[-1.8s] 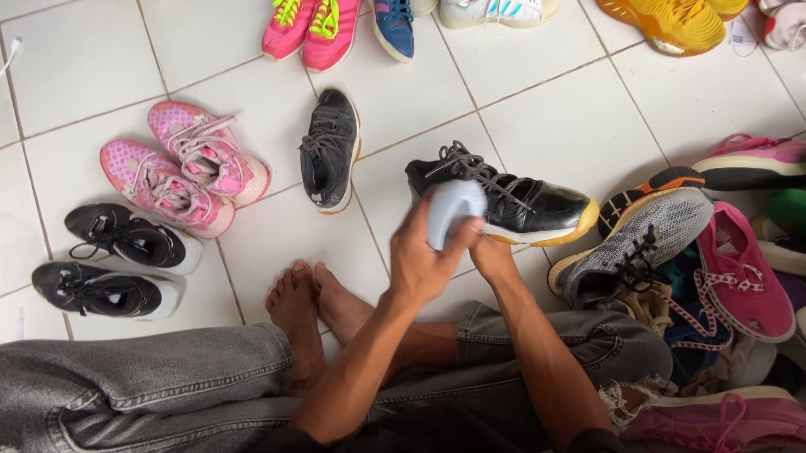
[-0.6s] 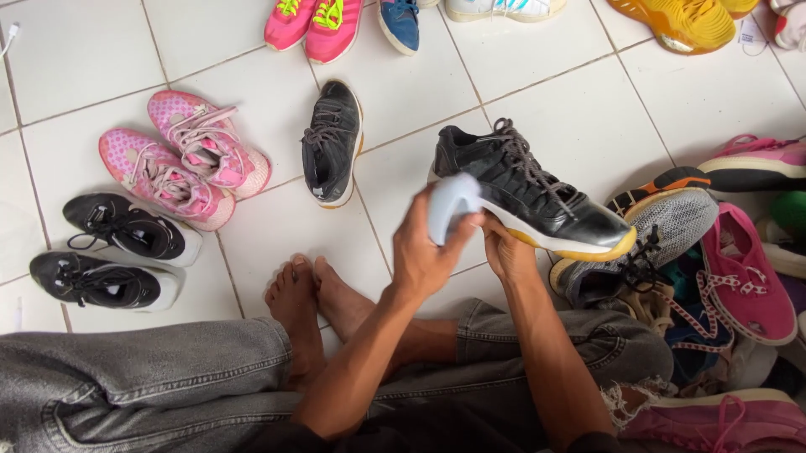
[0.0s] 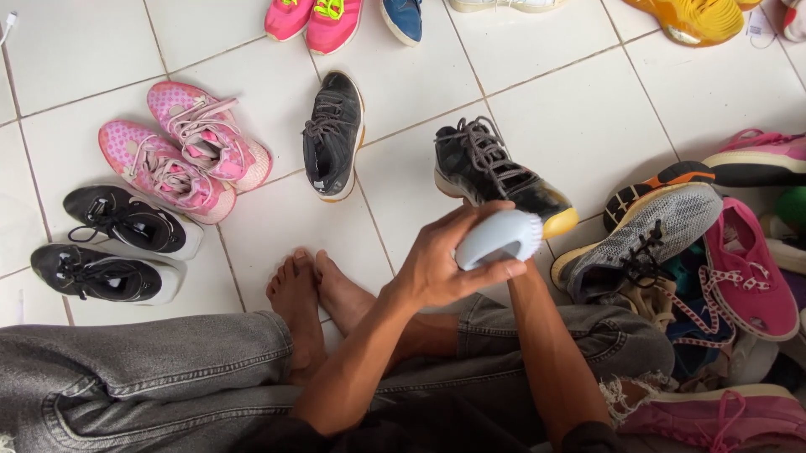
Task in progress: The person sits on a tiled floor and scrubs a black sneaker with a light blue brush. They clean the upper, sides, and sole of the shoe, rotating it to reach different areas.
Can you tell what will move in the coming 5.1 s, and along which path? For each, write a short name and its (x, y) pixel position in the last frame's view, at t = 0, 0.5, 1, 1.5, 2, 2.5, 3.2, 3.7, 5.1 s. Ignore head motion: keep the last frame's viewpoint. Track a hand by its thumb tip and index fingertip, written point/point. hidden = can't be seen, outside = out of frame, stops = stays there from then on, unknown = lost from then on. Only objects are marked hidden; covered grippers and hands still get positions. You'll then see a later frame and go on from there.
black sneaker with yellow sole: (504, 180) (482, 185) (491, 207) (494, 209) (478, 207) (493, 230) (485, 221) (502, 203) (509, 186)
light blue scrub brush: (500, 239) (466, 217) (453, 212) (452, 218) (484, 227) (456, 207) (429, 215) (453, 221) (423, 213)
left hand: (519, 271)/(509, 209) (494, 237)/(468, 191) (472, 218)/(450, 193) (472, 219)/(450, 201) (508, 248)/(495, 186) (473, 219)/(458, 190) (446, 206)/(433, 206) (473, 218)/(451, 206) (438, 212)/(417, 205)
right hand: (472, 212)/(499, 175) (475, 229)/(518, 166) (472, 243)/(506, 163) (474, 247)/(495, 165) (483, 259)/(478, 200) (494, 259)/(487, 203) (500, 247)/(502, 191) (515, 231)/(523, 173) (536, 194)/(553, 161)

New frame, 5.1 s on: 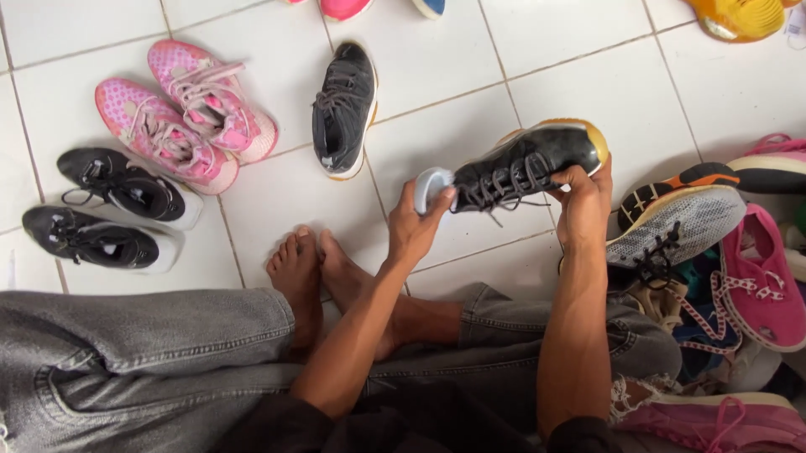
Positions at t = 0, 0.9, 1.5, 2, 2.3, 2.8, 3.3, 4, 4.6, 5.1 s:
black sneaker with yellow sole: (526, 167) (513, 174) (502, 172) (500, 174) (499, 175) (496, 168) stops
light blue scrub brush: (435, 190) (431, 188) (423, 188) (457, 189) (437, 187) (487, 197) (495, 200) (492, 205) (422, 180) (411, 181)
left hand: (450, 190)/(428, 181) (444, 187)/(419, 177) (436, 187)/(411, 180) (479, 197)/(445, 168) (456, 189)/(424, 172) (510, 214)/(480, 176) (518, 220)/(483, 176) (520, 224)/(489, 179) (437, 183)/(405, 164) (428, 178)/(405, 169)
right hand: (555, 178)/(576, 144) (550, 157)/(584, 148) (536, 158)/(574, 156) (520, 166)/(566, 157) (521, 168)/(565, 158) (568, 170)/(559, 154) (553, 169)/(558, 161) (548, 166)/(555, 161) (531, 157)/(560, 168) (531, 156)/(561, 165)

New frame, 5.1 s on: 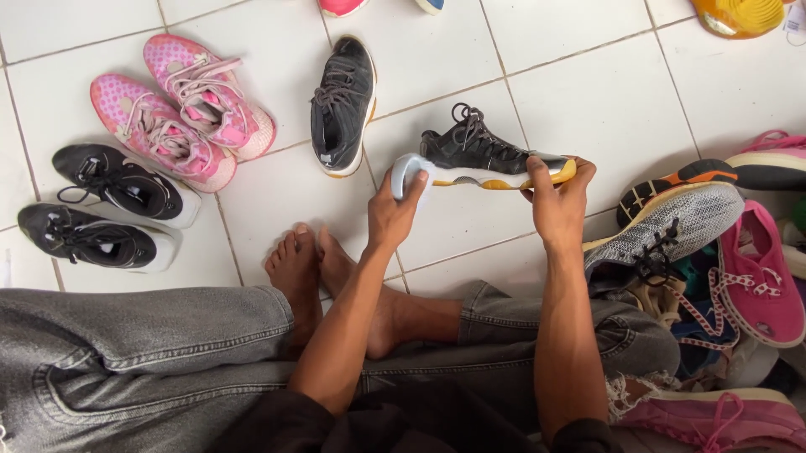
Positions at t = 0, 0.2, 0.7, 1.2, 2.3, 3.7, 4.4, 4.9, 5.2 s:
black sneaker with yellow sole: (492, 160) (493, 159) (493, 160) (482, 166) (490, 215) (470, 212) (477, 195) (504, 168) (497, 170)
light blue scrub brush: (411, 177) (439, 181) (410, 175) (486, 203) (467, 184) (395, 185) (443, 164) (446, 179) (441, 177)
left hand: (428, 174)/(405, 165) (461, 184)/(438, 163) (420, 170)/(402, 164) (504, 217)/(493, 175) (485, 189)/(475, 166) (396, 166)/(394, 187) (451, 174)/(439, 144) (466, 178)/(439, 161) (456, 172)/(422, 137)
right hand: (532, 153)/(561, 162) (533, 155)/(562, 163) (540, 156)/(571, 161) (515, 183)/(562, 144) (514, 240)/(533, 152) (517, 181)/(496, 182) (469, 223)/(499, 173) (554, 171)/(541, 155) (561, 175)/(535, 163)

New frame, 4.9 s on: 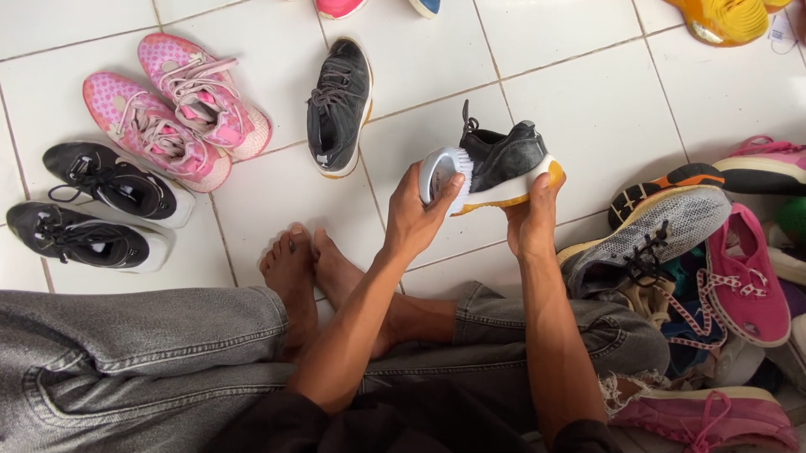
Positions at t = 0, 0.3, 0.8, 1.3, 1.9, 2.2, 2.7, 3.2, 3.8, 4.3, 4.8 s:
light blue scrub brush: (445, 180) (439, 179) (453, 185) (456, 193) (464, 185) (478, 188) (465, 199) (467, 207) (444, 196) (430, 192) (446, 198)
left hand: (464, 179)/(437, 163) (455, 173)/(421, 139) (472, 191)/(445, 151) (478, 198)/(460, 159) (478, 188)/(456, 149) (497, 196)/(480, 148) (480, 205)/(471, 166) (490, 209)/(483, 172) (466, 193)/(455, 166) (448, 193)/(436, 169) (466, 201)/(456, 172)
right hand: (551, 172)/(538, 157) (558, 177)/(531, 164) (535, 175)/(522, 164) (531, 181)/(535, 157) (528, 184)/(530, 157) (522, 192)/(524, 156) (545, 184)/(544, 159) (547, 187)/(545, 159) (538, 187)/(534, 156) (546, 187)/(542, 152) (535, 189)/(531, 150)

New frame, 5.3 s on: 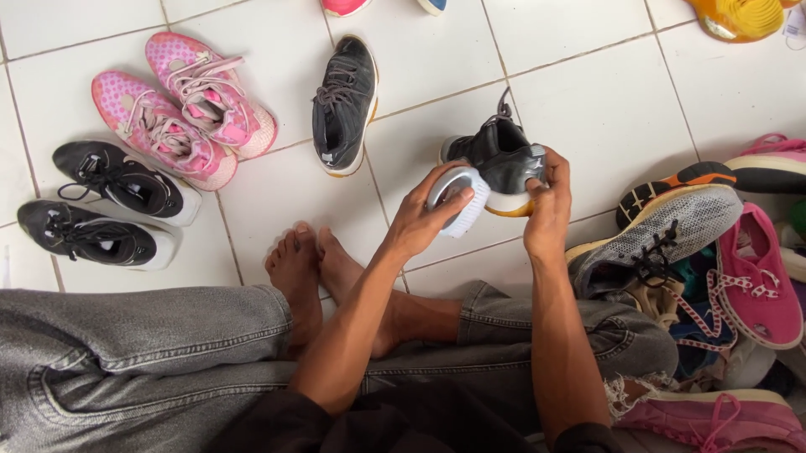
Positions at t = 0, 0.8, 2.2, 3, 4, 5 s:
black sneaker with yellow sole: (497, 164) (491, 153) (536, 137) (482, 174) (459, 197) (500, 190)
light blue scrub brush: (458, 199) (488, 211) (461, 181) (433, 176) (407, 155) (463, 185)
left hand: (474, 192)/(468, 164) (508, 222)/(508, 176) (482, 188)/(445, 150) (434, 161)/(432, 149) (398, 140)/(402, 126) (483, 190)/(466, 150)
right hand: (532, 181)/(535, 144) (523, 187)/(531, 145) (515, 167)/(533, 169) (518, 173)/(461, 182) (465, 228)/(482, 194) (555, 170)/(538, 188)

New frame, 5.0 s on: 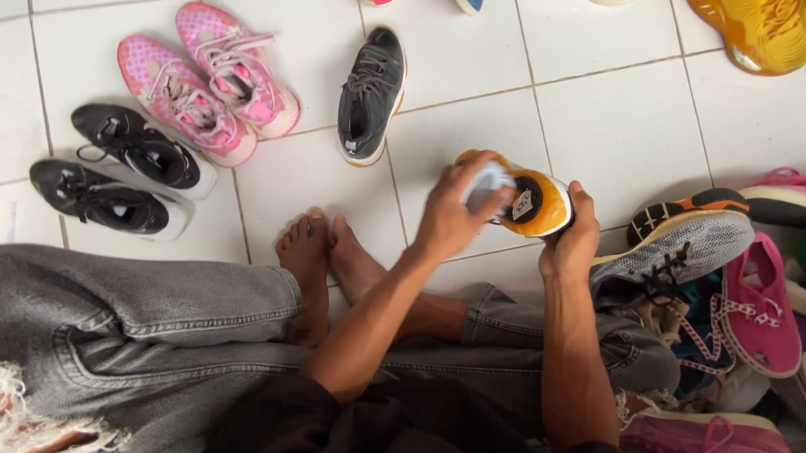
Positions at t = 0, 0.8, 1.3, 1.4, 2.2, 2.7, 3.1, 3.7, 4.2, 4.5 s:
black sneaker with yellow sole: (519, 198) (520, 203) (501, 194) (509, 191) (518, 190) (518, 190) (531, 188) (521, 191) stops
light blue scrub brush: (487, 189) (507, 200) (533, 201) (516, 190) (503, 191) (501, 192) (477, 192) (484, 189) (476, 175) (464, 182)
left hand: (507, 196)/(494, 154) (534, 224)/(507, 166) (554, 225)/(539, 158) (539, 213)/(518, 152) (525, 212)/(506, 154) (518, 203)/(506, 154) (493, 194)/(476, 157) (507, 202)/(492, 157) (492, 175)/(472, 139) (476, 180)/(458, 147)
right hand: (576, 183)/(557, 199) (572, 183)/(550, 195) (573, 186)/(555, 192) (580, 181)/(556, 189) (591, 180)/(565, 190) (597, 175)/(569, 186) (558, 183)/(584, 186) (555, 190)/(582, 188) (545, 196)/(576, 191) (555, 194)/(581, 193)

